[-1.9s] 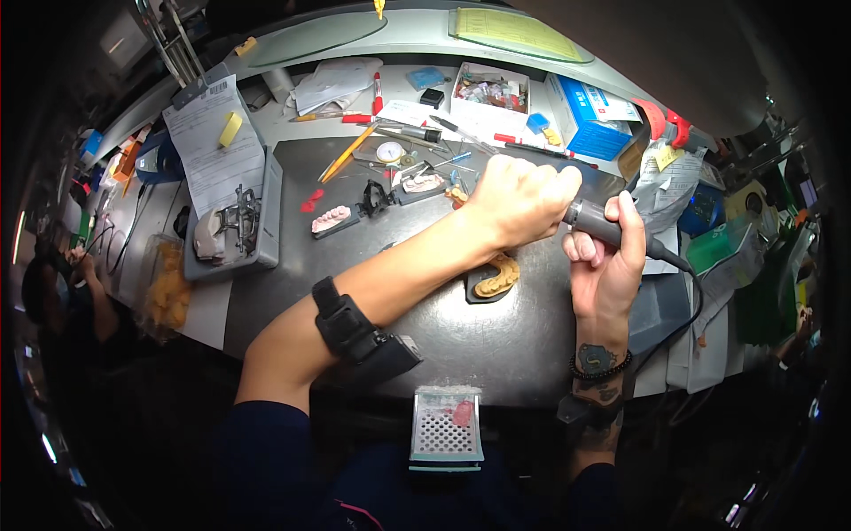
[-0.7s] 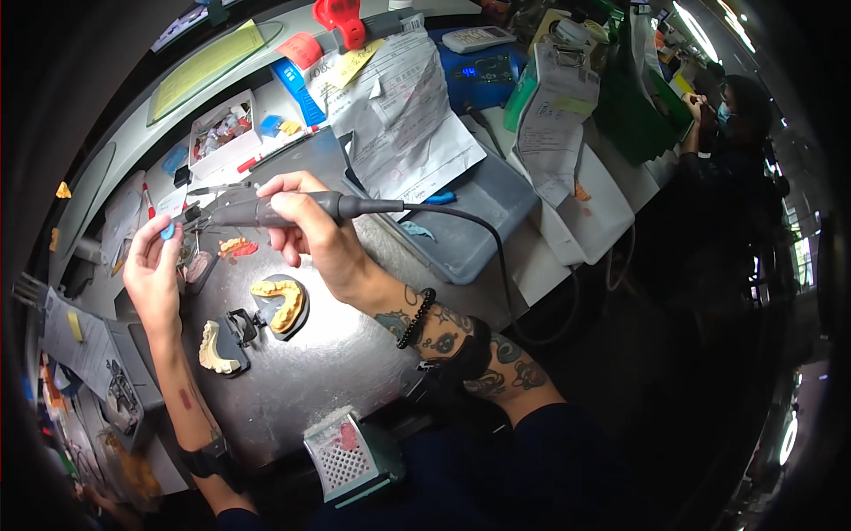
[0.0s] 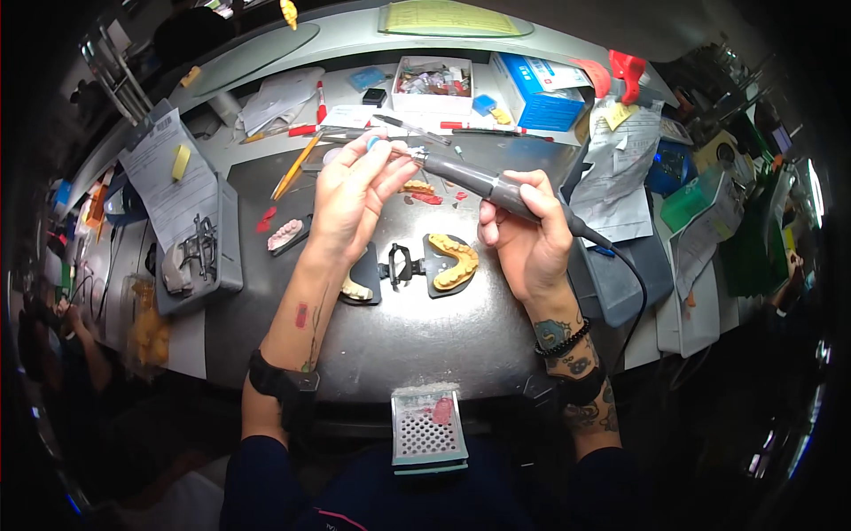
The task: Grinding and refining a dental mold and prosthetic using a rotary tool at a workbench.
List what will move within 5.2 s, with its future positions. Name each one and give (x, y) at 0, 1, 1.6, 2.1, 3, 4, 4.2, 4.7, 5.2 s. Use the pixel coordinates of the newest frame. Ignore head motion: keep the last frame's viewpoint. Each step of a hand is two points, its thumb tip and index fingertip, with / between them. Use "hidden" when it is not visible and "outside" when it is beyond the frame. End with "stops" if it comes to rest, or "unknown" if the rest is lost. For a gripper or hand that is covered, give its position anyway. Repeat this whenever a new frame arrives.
gray rotary handpiece: (505, 194) (573, 219) (543, 214) (494, 221) (504, 214) (521, 214) (499, 255) (490, 322) (490, 322)
blue polishing wheel bit: (375, 143) (465, 169) (454, 175) (444, 147) (450, 169) (521, 335) (532, 362) (501, 367) (501, 367)
small dental crown: hidden hidden (445, 236) (441, 222) (430, 205) (343, 141) (305, 132) (323, 146) (354, 165)
thin metal bur: hidden hidden hidden hidden hidden hidden hidden (436, 173) (418, 136)
left hand: (377, 145)/(384, 134) (456, 191)/(484, 132) (445, 241)/(451, 209) (422, 230)/(426, 207) (412, 203)/(434, 197) (329, 150)/(344, 137) (292, 139)/(306, 128) (313, 152)/(313, 144) (345, 174)/(338, 155)
right hand: (532, 186)/(509, 174) (571, 192)/(580, 170) (517, 177)/(521, 179) (471, 223)/(487, 167) (536, 213)/(506, 174) (507, 240)/(528, 241) (506, 280)/(523, 247) (443, 175)/(445, 170) (435, 144)/(442, 150)

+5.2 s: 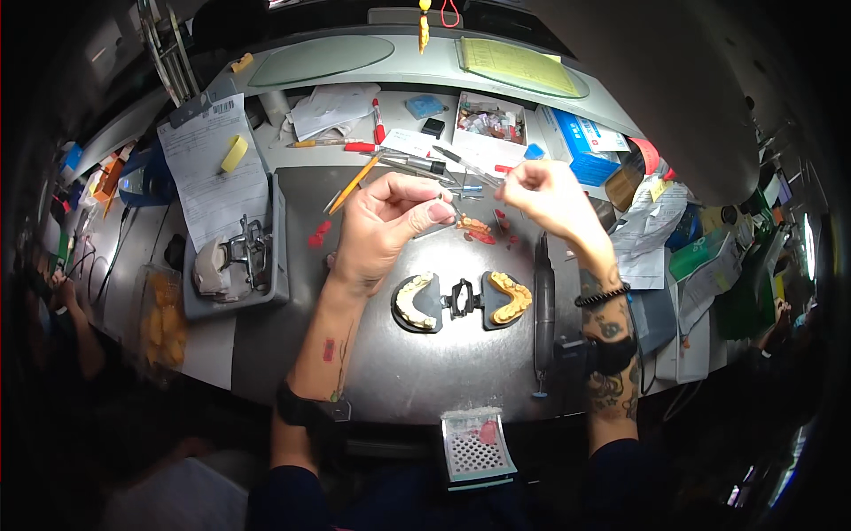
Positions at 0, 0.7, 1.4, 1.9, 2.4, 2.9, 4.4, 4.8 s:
small dental crown: (448, 202) (469, 233) (474, 241) (473, 241) (475, 242) (474, 243) (480, 243) (478, 249)
thin metal bur: (489, 179) (506, 240) (490, 244) (493, 243) (491, 248) stops
left hand: (439, 209)/(432, 189) (470, 243)/(456, 207) (476, 247)/(464, 213) (474, 253)/(461, 209) (476, 252)/(465, 213) (472, 249)/(464, 216) (476, 253)/(475, 218) (471, 254)/(475, 237)
right hand: (505, 190)/(508, 196) (524, 250)/(517, 232) (501, 251)/(501, 249) (505, 250)/(508, 252) (503, 258)/(512, 258) (500, 259)/(511, 260) stops

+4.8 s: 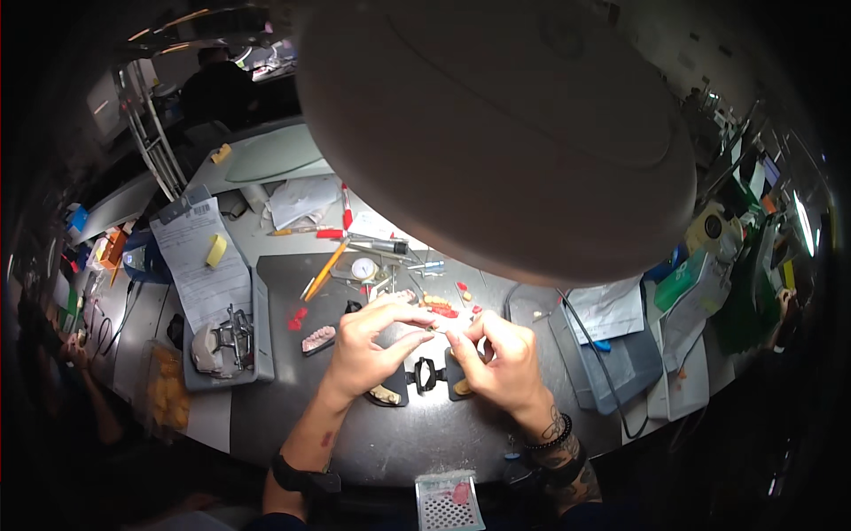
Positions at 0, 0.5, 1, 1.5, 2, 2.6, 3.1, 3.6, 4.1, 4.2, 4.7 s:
gray rotary handpiece: (502, 423) (502, 423) (502, 423) (502, 423) (502, 423) (502, 423) (502, 423) (587, 308) (562, 342) stops
blue polishing wheel bit: (512, 455) (512, 455) (512, 455) (512, 455) (512, 455) (512, 455) (512, 455) (516, 400) (522, 285) (524, 285) (519, 279)
small dental crown: (429, 329) (431, 330) (433, 331) (435, 331) (432, 342) (445, 329) (422, 331) (468, 352) stops
left hand: (424, 335)/(425, 319) (276, 330)/(147, 271) (432, 292)/(430, 267) (426, 336)/(431, 322) (422, 344)/(434, 329) (437, 339)/(443, 318) (418, 335)/(418, 325) (476, 362)/(467, 346) (471, 364)/(468, 348) stops
right hand: (451, 336)/(466, 342) (480, 307)/(489, 323) (489, 297)/(493, 310) (438, 342)/(443, 321) (435, 351)/(442, 335) (519, 456)/(508, 381) (503, 374)/(537, 380) (543, 301)/(547, 306) (509, 302)/(525, 277) stops

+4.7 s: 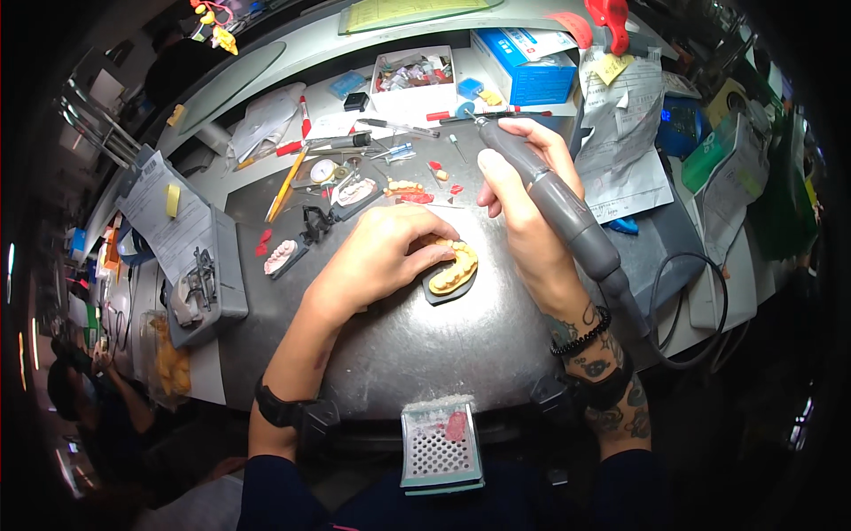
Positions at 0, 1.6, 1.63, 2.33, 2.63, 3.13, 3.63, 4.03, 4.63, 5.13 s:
gray rotary handpiece: (558, 202) (552, 290) stops
blue polishing wheel bit: (465, 112) (592, 385) stops
left hand: (452, 253)/(450, 235) (197, 417)/(202, 395) (203, 421)/(208, 399) (288, 479)/(286, 460) (289, 483)/(286, 464) (294, 489)/(294, 466) (285, 503)/(284, 491) (264, 483)/(265, 463) (226, 444)/(226, 415) (316, 277)/(321, 247)
right hand: (484, 158)/(502, 127) (570, 442)/(562, 439) (570, 444)/(560, 439) (552, 399)/(535, 401) (543, 401)/(528, 402) (548, 405)/(533, 403) (569, 427)/(553, 427) (556, 424)/(543, 425) (582, 415)/(578, 414) (572, 343)/(581, 308)

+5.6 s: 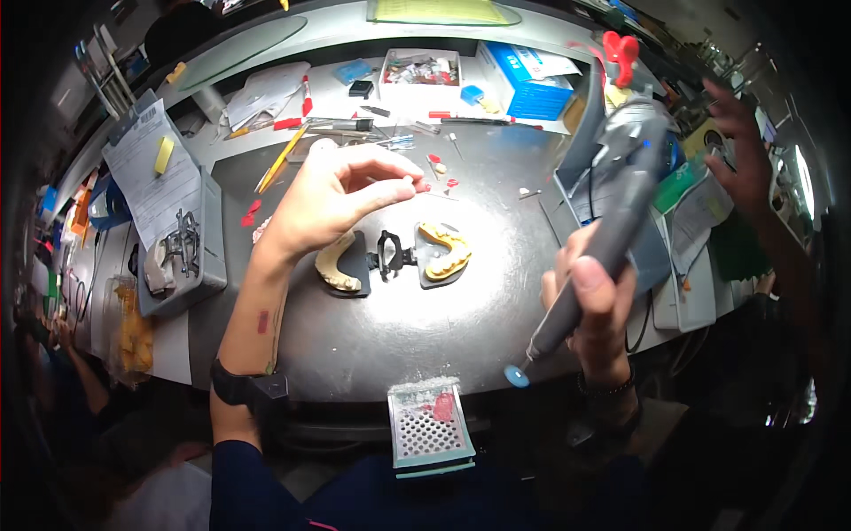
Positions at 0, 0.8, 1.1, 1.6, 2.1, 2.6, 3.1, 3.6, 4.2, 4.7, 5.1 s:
gray rotary handpiece: (605, 252) (568, 190) (554, 202) (531, 203) (525, 208) (508, 229) (488, 236) (525, 225) (528, 221) (532, 223) (529, 215)
blue polishing wheel bit: (516, 377) (450, 135) (467, 125) (454, 116) (439, 116) (425, 122) (420, 128) (430, 124) (432, 122) (435, 124) (428, 125)
small dental crown: (415, 186) (444, 236) (444, 235) (428, 192) (433, 207) (414, 199) (399, 208) (424, 196) (426, 197) (430, 202) (432, 203)
left hand: (406, 188)/(415, 179) (440, 245)/(443, 226) (439, 241)/(443, 225) (420, 200)/(428, 184) (417, 208)/(431, 197) (395, 209)/(401, 192) (393, 219)/(389, 198) (401, 199)/(419, 180) (409, 203)/(422, 181) (411, 205)/(425, 184) (425, 216)/(437, 190)
right hand: (568, 258)/(577, 263) (499, 155)/(498, 139) (480, 155)/(479, 134) (463, 176)/(476, 140) (441, 208)/(469, 146) (423, 208)/(448, 154) (417, 210)/(434, 159) (435, 212)/(458, 152) (440, 209)/(463, 151) (441, 210)/(465, 152) (444, 200)/(461, 150)

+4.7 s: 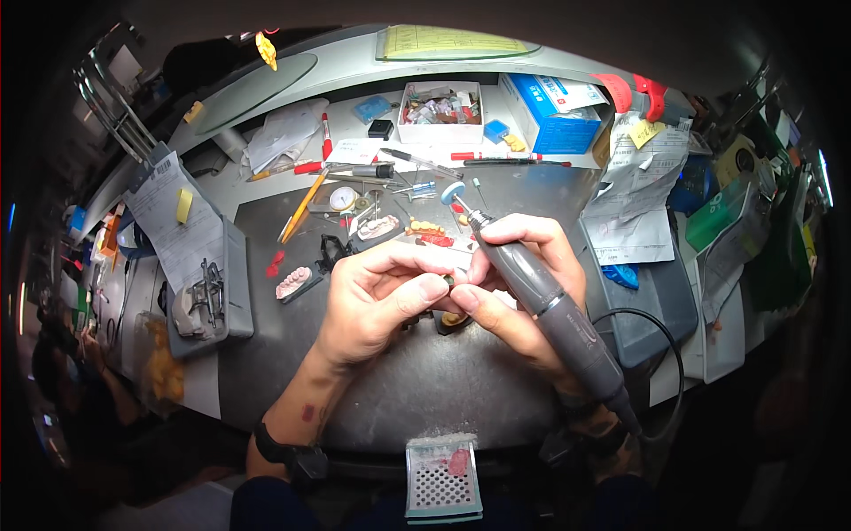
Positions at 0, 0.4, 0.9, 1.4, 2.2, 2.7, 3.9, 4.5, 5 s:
gray rotary handpiece: (553, 305) (551, 297) (550, 302) (575, 276) (559, 275) (548, 275) (543, 281) (519, 283) (514, 286)
blue polishing wheel bit: (453, 192) (445, 194) (440, 202) (493, 194) (490, 216) (482, 225) (483, 204) (471, 208) (475, 209)
hinged dental mold with yellow and cream arches: (439, 321) (439, 321) (439, 321) (439, 321) (449, 308) (444, 308) (420, 312) (425, 303) (425, 301)
small dental crown: (448, 281) (450, 282) (450, 290) (409, 244) (463, 274) (455, 273) (446, 260) (441, 232) (441, 235)
left hand: (429, 284)/(444, 259) (443, 294)/(457, 265) (446, 305)/(454, 271) (403, 250)/(401, 237) (459, 281)/(449, 263) (447, 278)/(446, 261) (441, 269)/(446, 248) (437, 239)/(436, 232) (436, 237)/(435, 233)
right hand: (459, 292)/(485, 227) (462, 282)/(481, 223) (462, 292)/(479, 231) (501, 217)/(505, 202) (489, 231)/(493, 224) (480, 244)/(485, 228) (473, 249)/(488, 221) (457, 288)/(478, 224) (460, 298)/(481, 228)

